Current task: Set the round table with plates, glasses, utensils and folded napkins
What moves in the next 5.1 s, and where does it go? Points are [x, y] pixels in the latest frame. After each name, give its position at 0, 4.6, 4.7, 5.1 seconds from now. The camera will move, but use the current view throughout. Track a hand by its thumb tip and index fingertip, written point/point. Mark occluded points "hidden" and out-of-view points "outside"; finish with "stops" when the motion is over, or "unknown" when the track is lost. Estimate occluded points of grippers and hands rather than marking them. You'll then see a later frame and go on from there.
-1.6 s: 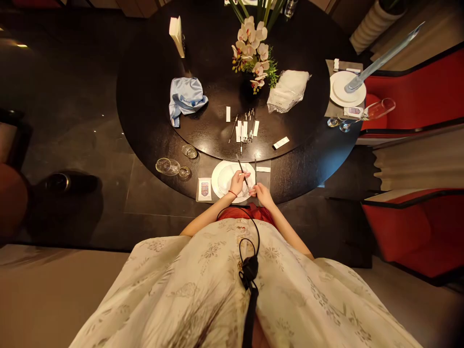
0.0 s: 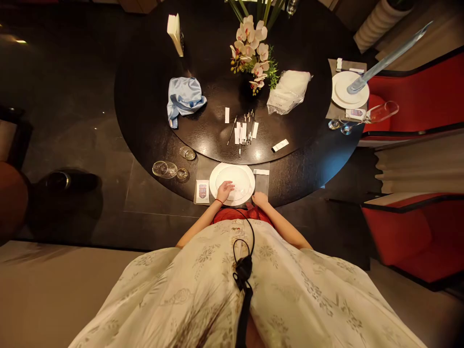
light blue cloth napkin: [185, 99] outside [369, 282] [395, 227]
right hand: [252, 196]/[255, 197] outside outside outside

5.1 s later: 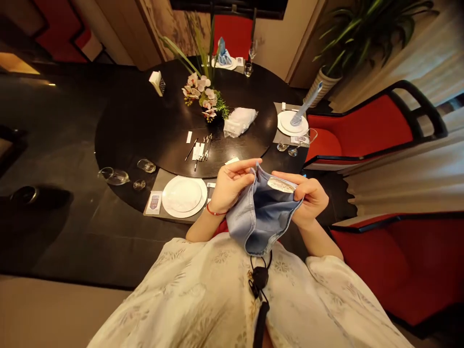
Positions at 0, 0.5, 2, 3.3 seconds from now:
light blue cloth napkin: [262, 211] [281, 184] [263, 173] [267, 182]
left hand: [257, 175]/[258, 161] [251, 154]/[243, 155] [263, 204]/[261, 203] [261, 200]/[258, 202]
right hand: [277, 199]/[292, 201] [319, 181]/[315, 185] [291, 189]/[289, 190] unknown

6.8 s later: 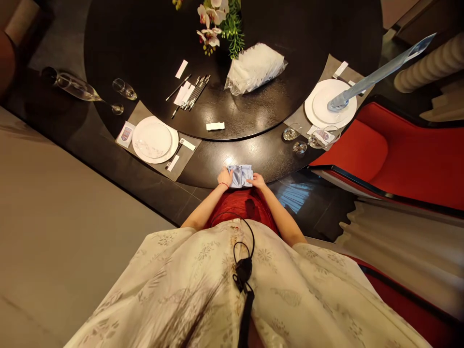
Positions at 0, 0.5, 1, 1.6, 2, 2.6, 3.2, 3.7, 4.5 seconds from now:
light blue cloth napkin: [241, 176] [238, 178] [232, 178] [238, 173] [192, 147] [154, 137] stops
left hand: [235, 171]/[233, 169] [237, 178]/[236, 175] [240, 176]/[241, 176] [227, 166]/[224, 161] [186, 152]/[183, 147] [151, 140]/[147, 138] [155, 143]/[146, 137] unknown
right hand: [245, 179]/[250, 177] [243, 182]/[241, 181] [240, 186]/[235, 186] [238, 173]/[238, 171] [194, 146]/[189, 148] unknown

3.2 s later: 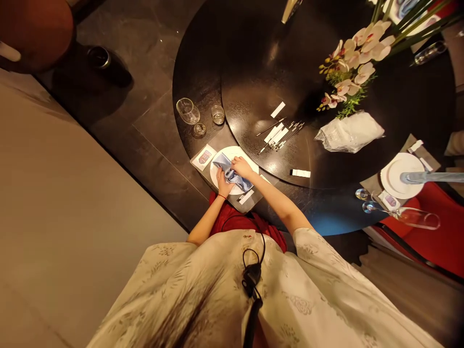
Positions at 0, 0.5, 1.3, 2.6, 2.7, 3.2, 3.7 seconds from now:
small white packet: [301, 173] [301, 173] [301, 173] [308, 156] [307, 155] [297, 158] [297, 158]
right hand: [234, 172]/[233, 171] [271, 177]/[267, 173] [303, 188]/[304, 180] [299, 164]/[302, 157] [298, 164]/[300, 156] [310, 247]/[315, 237] outside

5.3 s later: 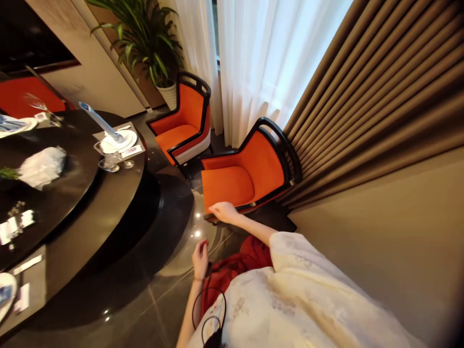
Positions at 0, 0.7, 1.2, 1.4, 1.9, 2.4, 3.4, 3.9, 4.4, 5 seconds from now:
red armchair with black frame: [243, 179] [258, 173] [224, 226] [200, 262] [151, 308] outside outside outside outside outside
left hand: [208, 244]/[209, 242] [310, 176]/[299, 182] unknown
right hand: [209, 209]/[211, 211] [303, 157]/[298, 156] [284, 189]/[271, 187] [270, 227]/[261, 233] [223, 251]/[218, 250] outside outside outside [53, 325]/[61, 320] [68, 209]/[70, 210]

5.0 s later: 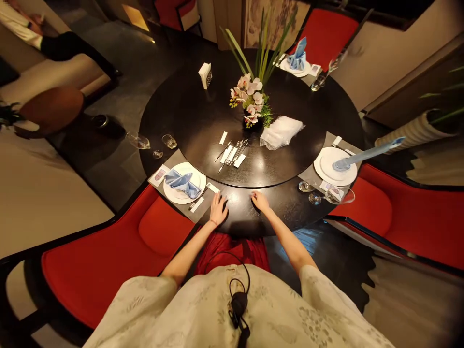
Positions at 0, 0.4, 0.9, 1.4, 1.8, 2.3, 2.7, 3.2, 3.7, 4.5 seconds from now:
bunch of white paper packets: [228, 155] [228, 155] [228, 155] [245, 151] [249, 152] [241, 155] [243, 159] [243, 166] [246, 164] [233, 163]
bunch of black chopsticks: [237, 152] [237, 152] [237, 152] [237, 152] [237, 152] [237, 152] [237, 152] [237, 152] [255, 147] [242, 157]
left hand: [224, 206]/[225, 196] [224, 166]/[225, 164] [232, 163]/[230, 159] [241, 168]/[238, 166] [241, 170]/[239, 168] [236, 170]/[234, 170] [234, 170]/[233, 170] [232, 170]/[233, 168] [250, 167]/[247, 158] [237, 165]/[236, 162]
right hand: [252, 196]/[251, 193] [243, 174]/[251, 167] [256, 174]/[261, 167] [238, 156]/[250, 149] [247, 159]/[253, 152] [243, 160]/[243, 158] [241, 158]/[244, 158] [244, 158]/[246, 158] [247, 156]/[245, 160] [238, 159]/[243, 150]

